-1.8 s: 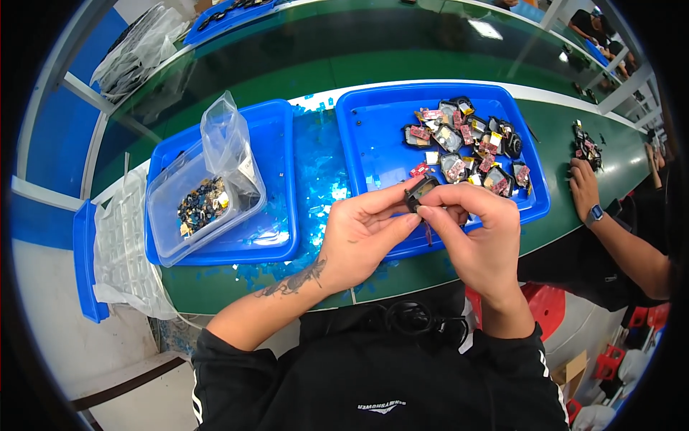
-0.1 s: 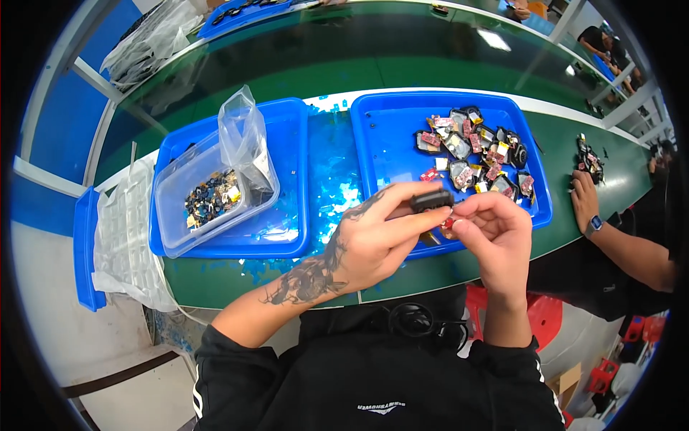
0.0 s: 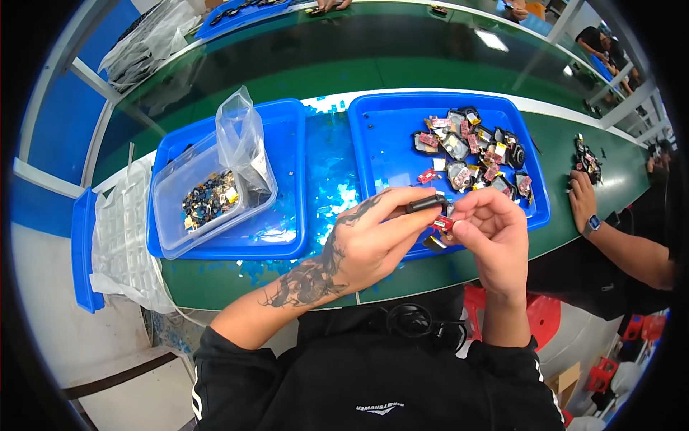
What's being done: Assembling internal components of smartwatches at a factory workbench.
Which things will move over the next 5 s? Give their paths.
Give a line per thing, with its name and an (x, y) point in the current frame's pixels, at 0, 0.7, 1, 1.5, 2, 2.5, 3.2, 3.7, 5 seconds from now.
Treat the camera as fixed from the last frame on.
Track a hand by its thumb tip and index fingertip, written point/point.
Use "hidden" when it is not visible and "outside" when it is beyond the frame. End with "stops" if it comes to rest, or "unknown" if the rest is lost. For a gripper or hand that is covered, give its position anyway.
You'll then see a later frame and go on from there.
black smartwatch case with wired red circuit board and battery: (430, 209) (440, 214) (434, 214) (435, 214) (430, 209) (419, 202) (421, 201) (418, 198) (436, 217)
left hand: (416, 225)/(437, 210) (426, 228)/(433, 226) (424, 225)/(431, 221) (424, 236)/(428, 199) (425, 228)/(423, 191) (415, 219)/(409, 186) (418, 222)/(406, 173) (425, 222)/(430, 208) (431, 240)/(431, 194)
right hand: (454, 226)/(457, 203) (454, 233)/(466, 198) (451, 236)/(465, 190) (449, 228)/(462, 186) (439, 225)/(452, 175) (435, 225)/(443, 189) (445, 205)/(448, 195) (442, 216)/(442, 209) (451, 232)/(454, 220)

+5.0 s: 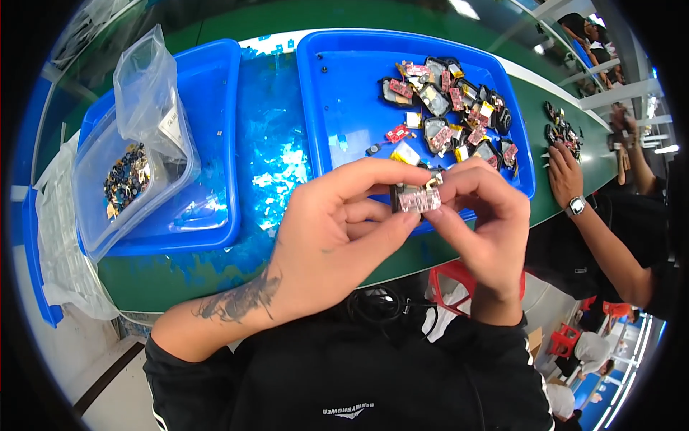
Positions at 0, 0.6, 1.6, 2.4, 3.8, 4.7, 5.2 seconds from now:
black smartwatch case with wired red circuit board and battery: (416, 192) (421, 185) (416, 191) (415, 176) stops
left hand: (409, 224)/(410, 160) (401, 198)/(412, 175) (407, 233)/(419, 196) (411, 197)/(414, 173) (404, 196)/(414, 165) (404, 191)/(411, 162) (406, 196)/(416, 173)
right hand: (432, 211)/(437, 196) (453, 211)/(459, 197) (429, 203)/(447, 187) (449, 210)/(435, 193) (445, 199)/(457, 177) (431, 188)/(438, 179) (422, 194)/(434, 179)

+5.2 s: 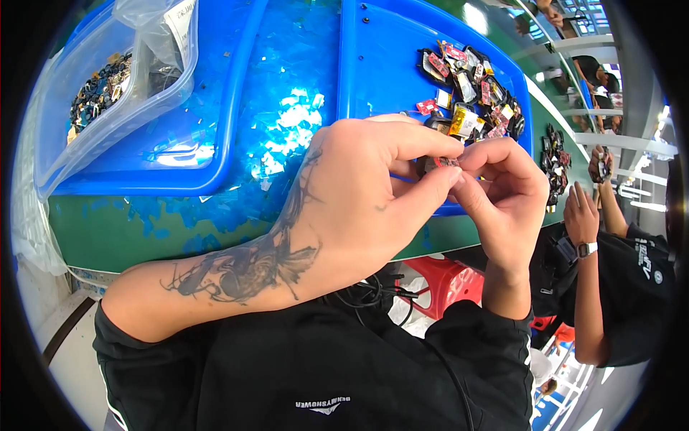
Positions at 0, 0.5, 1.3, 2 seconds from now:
black smartwatch case with wired red circuit board and battery: (446, 157) (441, 136) (443, 150) (448, 156)
left hand: (442, 173)/(453, 151) (444, 157)/(451, 127) (445, 167)/(449, 138) (440, 163)/(442, 146)
right hand: (449, 175)/(465, 163) (457, 177)/(468, 161) (460, 185)/(457, 164) (469, 198)/(469, 178)

